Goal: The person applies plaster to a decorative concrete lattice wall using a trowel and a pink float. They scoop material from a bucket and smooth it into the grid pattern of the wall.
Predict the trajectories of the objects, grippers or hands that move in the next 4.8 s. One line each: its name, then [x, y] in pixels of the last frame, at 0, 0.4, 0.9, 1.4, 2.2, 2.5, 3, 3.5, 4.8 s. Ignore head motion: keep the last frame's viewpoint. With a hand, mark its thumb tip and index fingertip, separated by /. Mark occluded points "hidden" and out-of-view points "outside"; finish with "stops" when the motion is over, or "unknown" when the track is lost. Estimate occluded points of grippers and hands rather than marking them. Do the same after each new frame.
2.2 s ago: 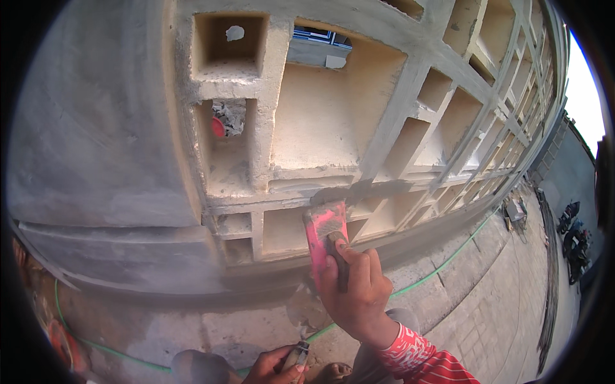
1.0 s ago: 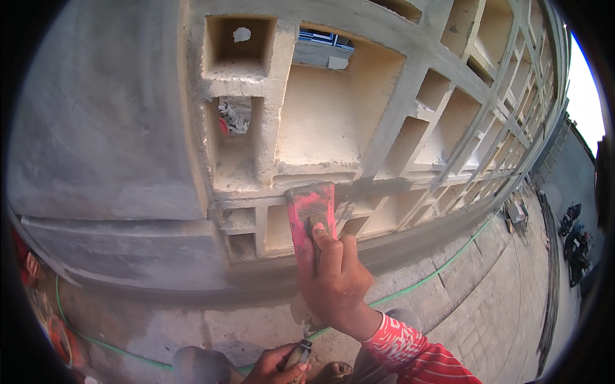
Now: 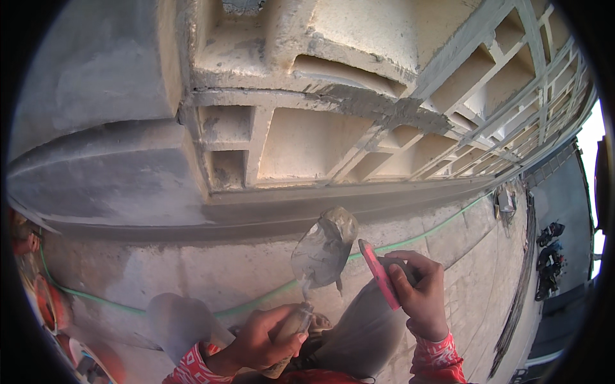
pink plastering float: [381, 275] [374, 265] [360, 264] [350, 268] [384, 270] [379, 267] [394, 241] [392, 243] [394, 238]
left hand: [304, 338]/[309, 323] [300, 337]/[309, 324] [300, 337]/[311, 319] [304, 334]/[312, 318] [299, 335]/[305, 316] [304, 335]/[309, 317] [306, 335]/[310, 311] [308, 339]/[315, 317] [304, 331]/[302, 310]
right hand: [394, 269]/[389, 262] [390, 260]/[391, 244] [363, 274]/[373, 257] [354, 270]/[361, 257] [399, 261]/[386, 256] [393, 250]/[380, 251] [405, 225]/[392, 229] [404, 227]/[392, 232] [401, 257]/[401, 225]

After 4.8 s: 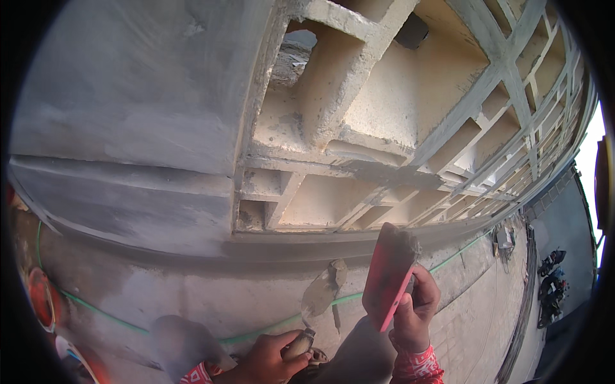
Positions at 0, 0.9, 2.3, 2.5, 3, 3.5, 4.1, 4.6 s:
pink plastering float: [390, 276] [304, 224] [312, 223] [367, 242] [360, 217] [313, 193] [391, 232] [388, 277]
metal trowel with wooden handle: [315, 307] [261, 319] [272, 317] [279, 319] [282, 317] [283, 317] [279, 317] [277, 315]
left hand: [309, 356]/[306, 338] [258, 366]/[260, 358] [261, 362]/[260, 356] [265, 358]/[262, 355] [273, 367]/[275, 358] [277, 367]/[282, 348] [276, 368]/[280, 355] [276, 373]/[278, 367]
right hand: [395, 292]/[396, 266] [297, 242]/[311, 225] [323, 251]/[340, 222] [375, 251]/[358, 223] [375, 242]/[357, 234] [351, 238]/[300, 216] [406, 257]/[411, 235] [382, 287]/[379, 269]

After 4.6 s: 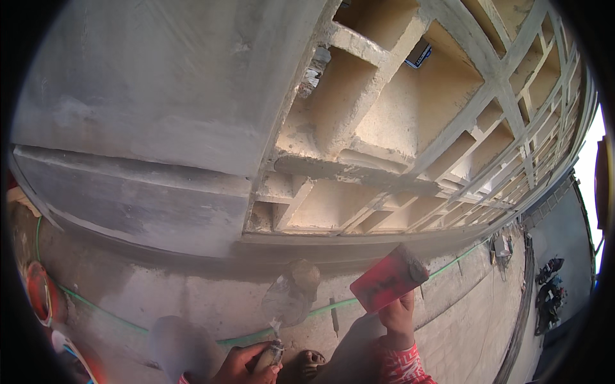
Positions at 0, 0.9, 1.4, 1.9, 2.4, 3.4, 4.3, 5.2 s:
pink plastering float: [389, 278] [340, 306] [338, 309] [367, 320] [358, 318] [348, 307] [384, 275] [353, 235]
metal trowel with wooden handle: [283, 312] [309, 306] [313, 304] [307, 299] [307, 305] [308, 303] [295, 298] [264, 301]
left hand: [281, 368]/[282, 363] [316, 365]/[309, 354] [322, 363]/[317, 354] [315, 361]/[306, 343] [315, 365]/[309, 347] [316, 363]/[304, 338] [297, 356]/[294, 339] [274, 361]/[271, 346]
right hand: [383, 287]/[380, 270] [347, 316]/[351, 303] [346, 313]/[346, 301] [384, 314]/[365, 310] [372, 315]/[362, 321] [363, 297]/[347, 296] [386, 290]/[397, 269] [347, 247]/[364, 232]

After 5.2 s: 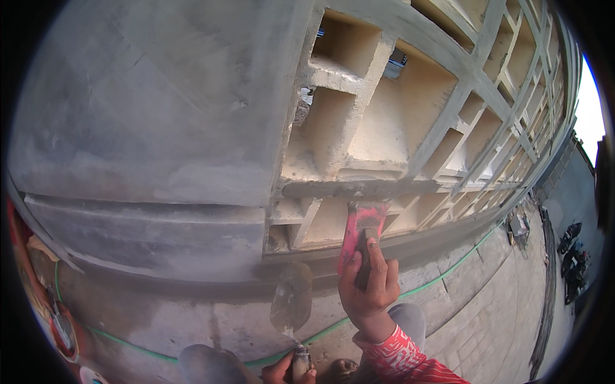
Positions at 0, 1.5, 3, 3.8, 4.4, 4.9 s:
pink plastering float: [362, 242] [362, 216] [349, 217] [394, 220] [422, 211] [404, 217]
metal trowel with wooden handle: [290, 317] [301, 315] stops
left hand: [306, 371]/[302, 358] [318, 369]/[310, 352] [320, 366]/[312, 349] [321, 364]/[312, 345] [323, 363]/[316, 347] [326, 363]/[319, 349]
right hand: [359, 254]/[372, 237] [386, 238]/[352, 236] [377, 248]/[344, 232] [410, 250]/[387, 231] [429, 245]/[420, 222] [409, 241]/[404, 220]

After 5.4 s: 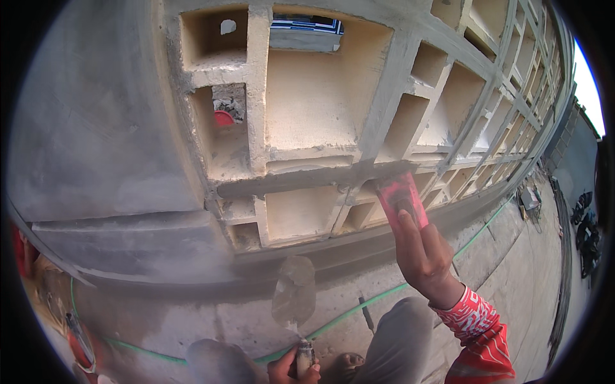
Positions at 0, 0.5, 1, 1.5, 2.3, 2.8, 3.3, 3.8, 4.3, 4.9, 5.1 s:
pink plastering float: [403, 204] [377, 280] [344, 308] [340, 310] [343, 294] [372, 228] [363, 202] [390, 203] [405, 193] [365, 246] [324, 240]
left hand: [314, 363]/[308, 350] [314, 373]/[310, 364] [316, 367]/[312, 361] [318, 364]/[317, 354] [313, 370]/[312, 357] [304, 363]/[300, 359] [307, 362]/[302, 357] [309, 363]/[304, 359] [306, 364]/[301, 359] [310, 366]/[306, 358] [307, 366]/[301, 359]
right hand: [406, 232]/[402, 210] [387, 275]/[375, 268] [359, 300]/[350, 298] [352, 306]/[347, 301] [355, 291]/[349, 284] [378, 248]/[375, 232] [380, 226]/[348, 214] [409, 224]/[382, 215] [424, 219]/[392, 205] [376, 252]/[380, 235] [339, 247]/[340, 229]

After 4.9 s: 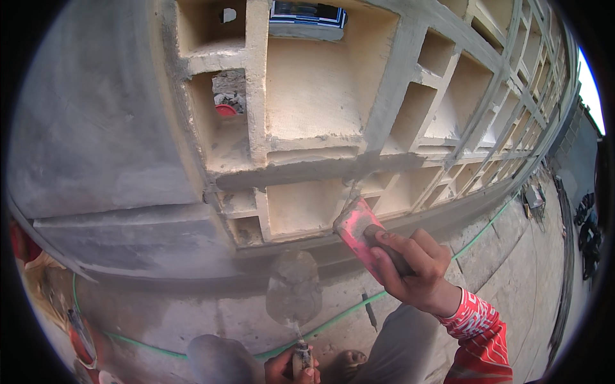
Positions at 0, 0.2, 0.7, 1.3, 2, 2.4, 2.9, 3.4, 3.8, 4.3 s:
pink plastering float: [370, 242] [328, 234] [335, 218] [337, 214] [328, 212] [350, 227] [352, 259] [387, 258] [379, 278] [366, 291]
metal trowel with wooden handle: [294, 308] [288, 309] [291, 309] [295, 310] [289, 310] [288, 310] [285, 315] [300, 299] [307, 303] [297, 311]
left hand: [311, 364]/[307, 356] [308, 364]/[302, 356] [310, 366]/[308, 359] [312, 366]/[309, 360] [307, 368]/[302, 361] [308, 367]/[303, 360] [301, 369]/[296, 363] [320, 373]/[319, 355] [317, 379]/[322, 352] [308, 382]/[320, 363]
right hand: [380, 248]/[385, 230] [343, 242]/[344, 224] [348, 223]/[347, 207] [350, 224]/[351, 206] [330, 229]/[336, 209] [347, 250]/[358, 233] [360, 278]/[376, 237] [386, 259]/[368, 244] [383, 262]/[369, 263] [372, 274]/[361, 276]

